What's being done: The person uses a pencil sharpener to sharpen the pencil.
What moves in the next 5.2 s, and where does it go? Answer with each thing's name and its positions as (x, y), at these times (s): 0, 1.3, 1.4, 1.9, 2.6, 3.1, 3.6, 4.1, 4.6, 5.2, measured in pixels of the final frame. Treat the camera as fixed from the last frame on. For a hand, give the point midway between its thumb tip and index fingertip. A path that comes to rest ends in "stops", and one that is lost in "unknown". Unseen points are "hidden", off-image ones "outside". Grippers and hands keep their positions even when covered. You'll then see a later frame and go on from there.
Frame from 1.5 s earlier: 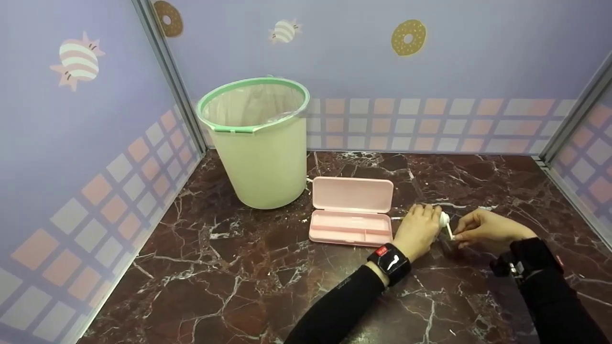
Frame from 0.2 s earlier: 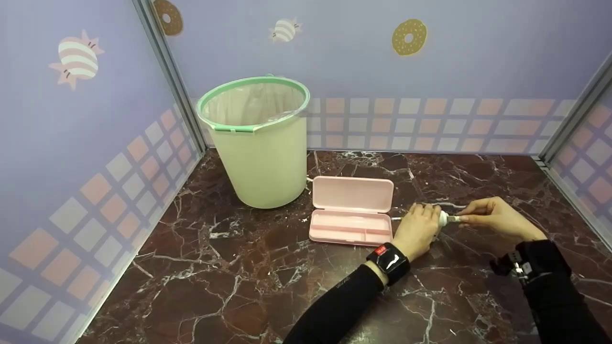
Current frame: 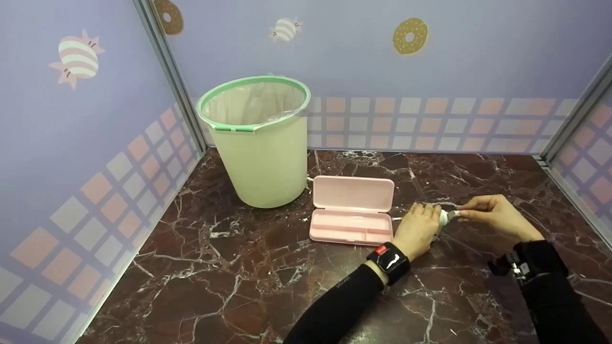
right hand: (456, 210) (449, 196) (448, 196) (440, 203) (443, 231) (451, 238) (460, 228) (453, 205) (448, 197) (443, 223)

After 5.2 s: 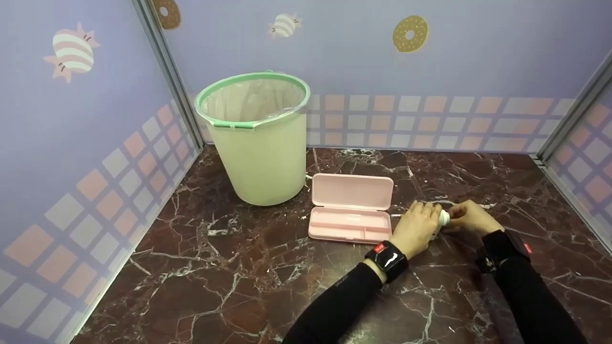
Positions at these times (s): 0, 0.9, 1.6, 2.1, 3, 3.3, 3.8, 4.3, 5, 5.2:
white hand-crank pencil sharpener: (439, 221) (437, 221) (427, 221) (423, 222) stops
short pencil: (397, 215) (397, 215) hidden hidden (404, 214) (376, 211) (349, 200) (351, 201) (341, 211) (341, 214)
left hand: (430, 214) (431, 216) (420, 202) (404, 211) (401, 213) (368, 211) (341, 202) (339, 202) (333, 209) (332, 213)
right hand: (441, 221) (438, 221) (425, 208) (413, 211) stops

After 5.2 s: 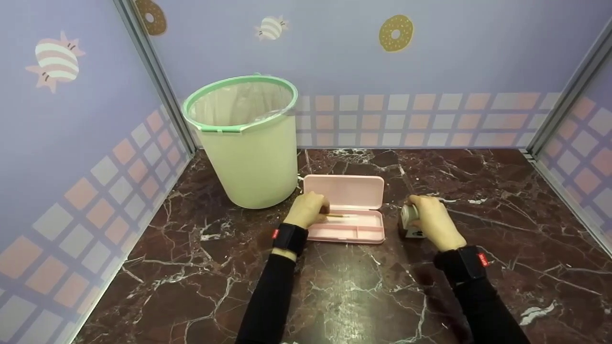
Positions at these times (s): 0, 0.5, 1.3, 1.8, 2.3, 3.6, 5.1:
short pencil: (330, 215) (330, 219) (329, 222) (318, 226) stops
pink pencil case: (343, 209) (343, 209) (343, 209) (343, 209) (343, 209) (327, 216) (328, 216)
left hand: (324, 214) (324, 216) (323, 217) (318, 210) (300, 208) (280, 221) (375, 212)
right hand: (405, 212) (405, 212) (405, 212) (406, 211) (382, 215) (366, 237) (413, 210)

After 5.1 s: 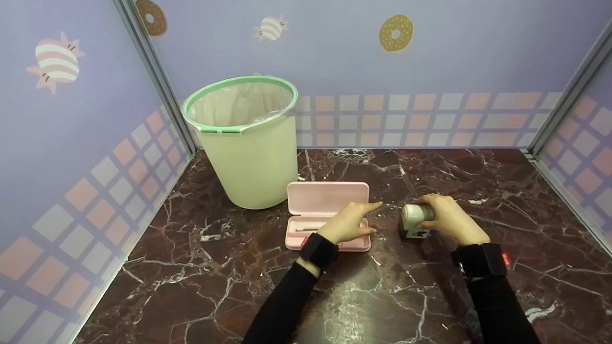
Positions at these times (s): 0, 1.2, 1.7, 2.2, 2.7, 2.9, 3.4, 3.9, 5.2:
white hand-crank pencil sharpener: (416, 221) (397, 216) (388, 210) (386, 226) (384, 221) (383, 217) (382, 213) (378, 207) (357, 194)
left hand: (375, 212) (385, 219) (375, 212) (373, 225) (368, 216) (370, 219) (373, 219) (368, 212) (354, 200)
right hand: (413, 211) (399, 207) (399, 187) (381, 222) (382, 219) (383, 212) (379, 208) (380, 206) (397, 200)

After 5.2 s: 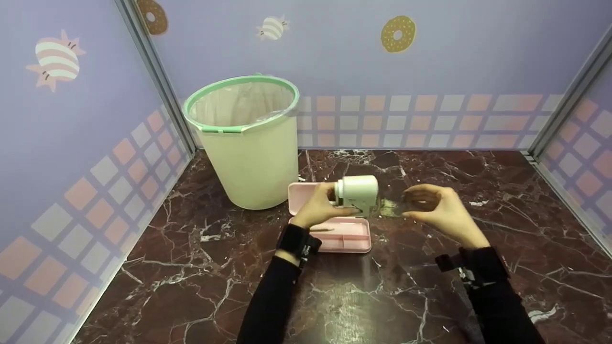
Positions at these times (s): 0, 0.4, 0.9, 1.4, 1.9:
clear shavings drawer: (392, 207) (398, 202) (400, 199) (406, 186) (364, 141)
right hand: (399, 201) (404, 197) (405, 194) (411, 181) (373, 138)

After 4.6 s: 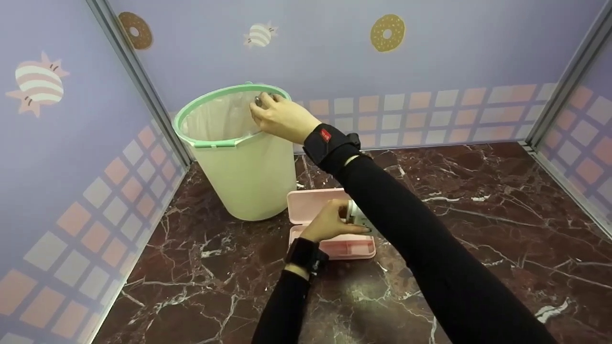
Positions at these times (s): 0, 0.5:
clear shavings drawer: (259, 101) (275, 94)
right hand: (255, 106) (277, 85)

